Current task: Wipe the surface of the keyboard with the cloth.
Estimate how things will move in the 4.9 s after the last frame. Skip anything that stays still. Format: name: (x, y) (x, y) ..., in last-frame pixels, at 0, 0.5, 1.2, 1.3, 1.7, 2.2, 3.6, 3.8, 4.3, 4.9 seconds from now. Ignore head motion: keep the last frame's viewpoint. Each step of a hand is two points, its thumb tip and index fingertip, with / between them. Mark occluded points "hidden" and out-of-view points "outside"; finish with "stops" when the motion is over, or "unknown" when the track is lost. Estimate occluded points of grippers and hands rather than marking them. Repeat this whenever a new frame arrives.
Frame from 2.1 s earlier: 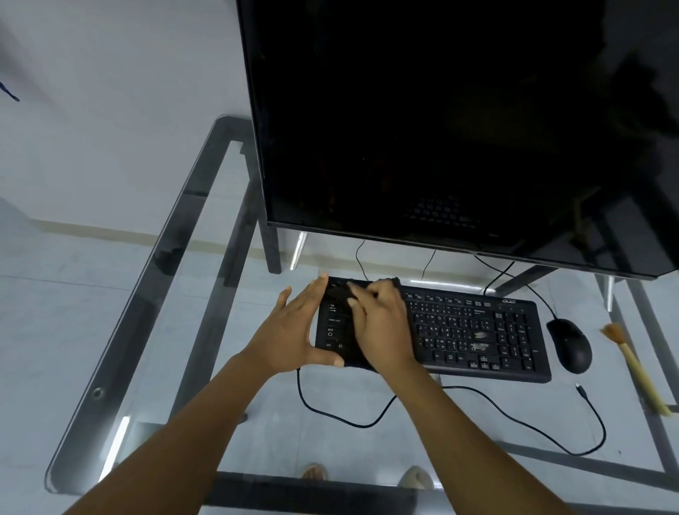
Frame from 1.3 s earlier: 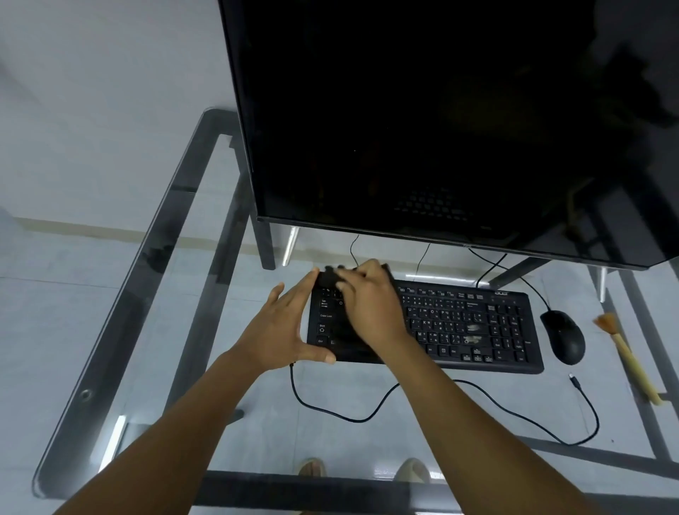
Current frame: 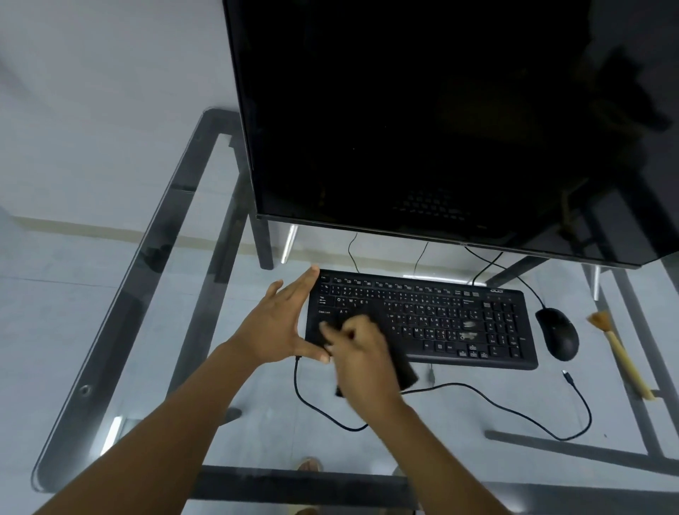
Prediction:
black cleaning cloth: (393, 356) (357, 321) (347, 321) (345, 321) (379, 327) (397, 343) (396, 351) (387, 338) (375, 338) (402, 361)
left hand: (335, 361)/(317, 266) (337, 360)/(318, 266) (338, 360)/(319, 264) (338, 360)/(318, 263) (334, 359)/(317, 263) (337, 359)/(322, 271) (370, 311)/(359, 276) (372, 310)/(360, 276) (370, 313)/(359, 276) (360, 307)/(357, 276)
right hand: (333, 337)/(324, 334) (340, 295)/(340, 283) unknown

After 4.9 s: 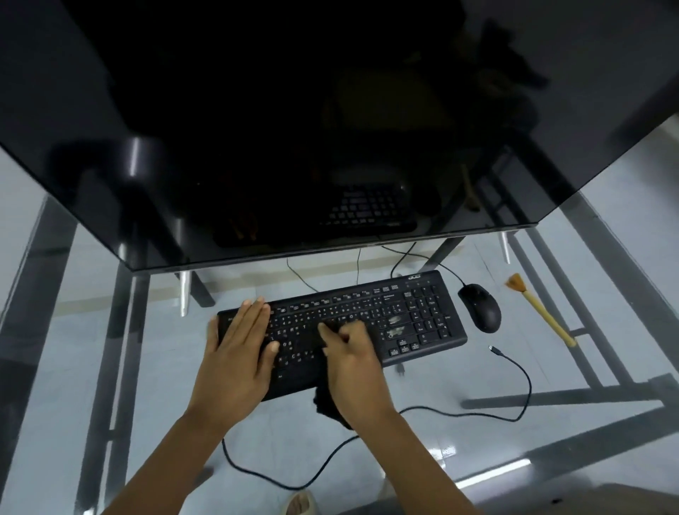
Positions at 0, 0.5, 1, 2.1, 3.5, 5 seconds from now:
black cleaning cloth: (326, 388) (361, 391) (428, 348) (437, 340) (430, 309) hidden
left hand: (272, 340)/(265, 306) (336, 327)/(331, 296) (340, 327)/(333, 296) (379, 354)/(350, 291) stops
right hand: (310, 341)/(329, 352) (364, 367)/(359, 340) (394, 383)/(383, 341) (392, 329)/(384, 317) (426, 285)/(422, 279) unknown

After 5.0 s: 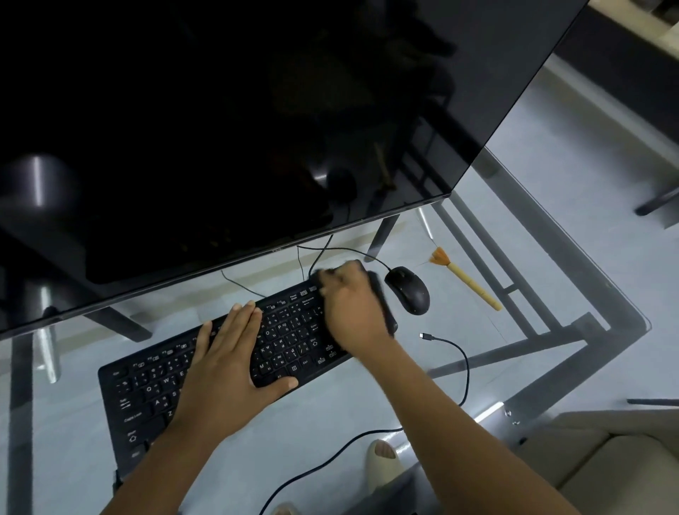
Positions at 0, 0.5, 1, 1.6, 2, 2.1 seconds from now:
black cleaning cloth: hidden (362, 317) (365, 345) (355, 342) (380, 306) (371, 301)

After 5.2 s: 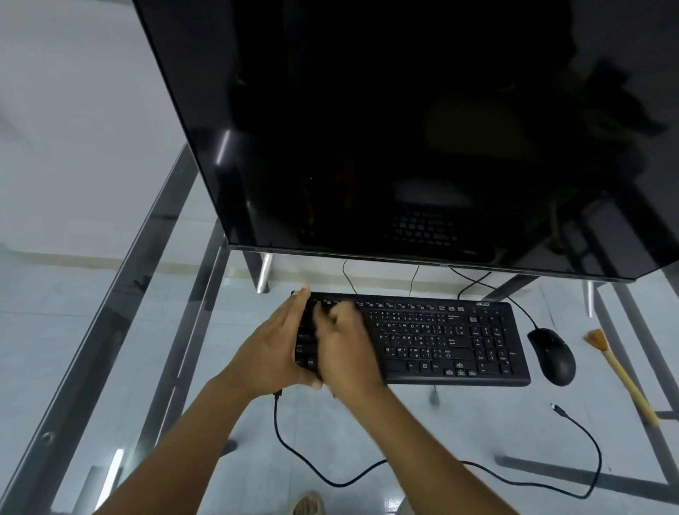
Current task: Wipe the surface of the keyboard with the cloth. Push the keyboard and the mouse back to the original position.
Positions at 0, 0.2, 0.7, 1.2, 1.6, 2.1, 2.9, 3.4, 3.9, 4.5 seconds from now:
black cleaning cloth: (369, 342) (335, 362) (347, 372) (549, 367) outside outside outside stops
black keyboard: (407, 340) (407, 340) (407, 340) (407, 340) (407, 340) (407, 340) (407, 340) (407, 340) (401, 339) (402, 298)
left hand: (323, 380)/(306, 284) (321, 384)/(308, 286) (323, 384)/(311, 291) (544, 329)/(539, 340) outside outside/(672, 330) (526, 345)/(494, 302) (370, 344)/(346, 315) (317, 332)/(293, 330) (318, 283)/(299, 282)
right hand: (310, 313)/(321, 330) (318, 328)/(335, 340) (357, 371)/(370, 356) (555, 344)/(565, 326) outside outside (538, 343)/(540, 320) (462, 353)/(473, 328) (498, 335)/(518, 342) (488, 294)/(502, 298)

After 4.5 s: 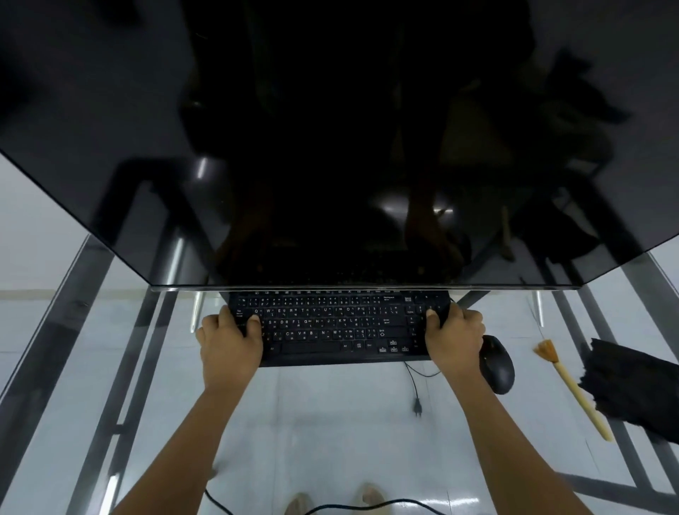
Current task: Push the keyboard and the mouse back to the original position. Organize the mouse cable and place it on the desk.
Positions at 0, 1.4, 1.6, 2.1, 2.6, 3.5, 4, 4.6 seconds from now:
black wired mouse: (496, 364) (475, 314) (475, 313) (478, 322) stops
black USB cable: (387, 502) (387, 502) (387, 502) (387, 502) (324, 486) (522, 249) outside outside
left hand: (251, 318)/(234, 317) (438, 358)/(431, 325) (436, 358)/(429, 325) (267, 403)/(274, 382) (195, 428)/(198, 408) (545, 243)/(475, 359) unknown
right hand: (432, 313)/(449, 315) (468, 322)/(471, 300) (466, 323)/(472, 299) (342, 374)/(337, 342) (207, 447)/(200, 412) (548, 193)/(537, 213) outside unknown

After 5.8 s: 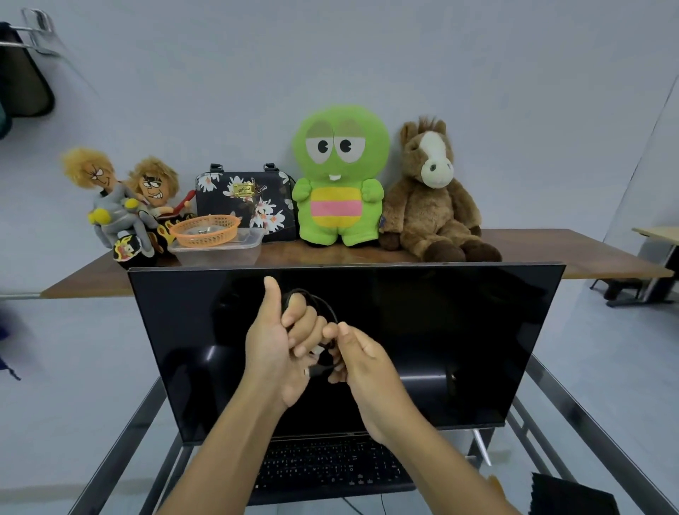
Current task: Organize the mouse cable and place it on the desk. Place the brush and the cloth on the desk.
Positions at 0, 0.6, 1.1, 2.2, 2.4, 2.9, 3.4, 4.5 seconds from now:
black cleaning cloth: (571, 498) (571, 498) (571, 498) (571, 498) (571, 498) (571, 498) (571, 498) (563, 512)
black USB cable: (316, 324) (359, 328) (404, 379) (463, 510) (459, 513) (461, 513) outside (452, 510)
small yellow brush: (495, 486) (495, 486) (495, 486) (495, 486) (495, 486) (495, 486) (495, 486) outside
left hand: (272, 276)/(289, 325) (332, 332)/(362, 348) (384, 339)/(398, 368) (449, 497)/outside (447, 499)/outside (446, 495)/(426, 503) (444, 488)/(428, 507) (510, 479)/(494, 494)
right hand: (336, 323)/(313, 340) (378, 305)/(362, 316) (413, 369)/(398, 360) (475, 507)/(478, 498) outside/(485, 506) (474, 506)/(476, 491) outside/(473, 501) (577, 485)/(582, 478)

